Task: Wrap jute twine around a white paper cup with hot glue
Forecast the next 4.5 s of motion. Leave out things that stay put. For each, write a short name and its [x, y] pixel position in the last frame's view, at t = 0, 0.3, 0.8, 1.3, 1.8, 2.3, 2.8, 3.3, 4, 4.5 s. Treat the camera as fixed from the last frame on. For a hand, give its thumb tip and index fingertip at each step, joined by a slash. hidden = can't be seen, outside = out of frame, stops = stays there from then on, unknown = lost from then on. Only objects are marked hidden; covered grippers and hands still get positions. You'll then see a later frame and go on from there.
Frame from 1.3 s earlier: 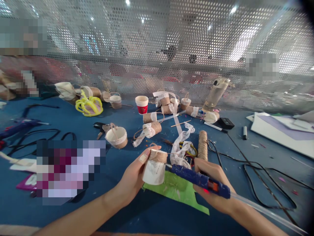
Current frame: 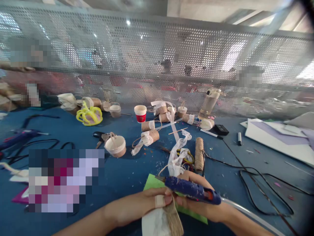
white paper cup wrapped with jute twine: [162, 219] [161, 215] [163, 217] [161, 201] [161, 182] [162, 181] [165, 183] [167, 185] [169, 188] [170, 190]
blue hot glue gun: [191, 190] [194, 182] [198, 195] [207, 192] [211, 183] [206, 170] [203, 169] [202, 169] [201, 171] [200, 172]
left hand: [174, 200]/[179, 203] [171, 189]/[178, 197] [172, 189]/[181, 201] [164, 174]/[174, 189] [158, 164]/[161, 165] [157, 164]/[159, 162] [157, 167]/[161, 164] [157, 169]/[163, 167] [157, 173]/[166, 168] [158, 177]/[167, 170]
right hand: [179, 202]/[182, 197] [178, 196]/[179, 188] [182, 196]/[190, 199] [188, 193]/[195, 193] [185, 185]/[193, 184] [184, 175]/[189, 176] [184, 175]/[188, 177] [183, 173]/[188, 176] [182, 177]/[188, 178] [181, 179]/[187, 178]

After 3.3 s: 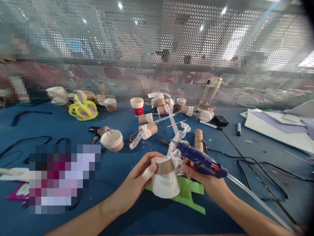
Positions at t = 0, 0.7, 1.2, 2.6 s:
blue hot glue gun: [201, 161] [200, 163] [199, 164] [194, 163]
left hand: [155, 163]/[161, 160] [155, 167]/[164, 162] [156, 171]/[165, 163] [157, 164]/[165, 156]
right hand: [182, 166]/[187, 169] [181, 169]/[187, 171] [180, 172]/[186, 170] [176, 171]/[182, 173]

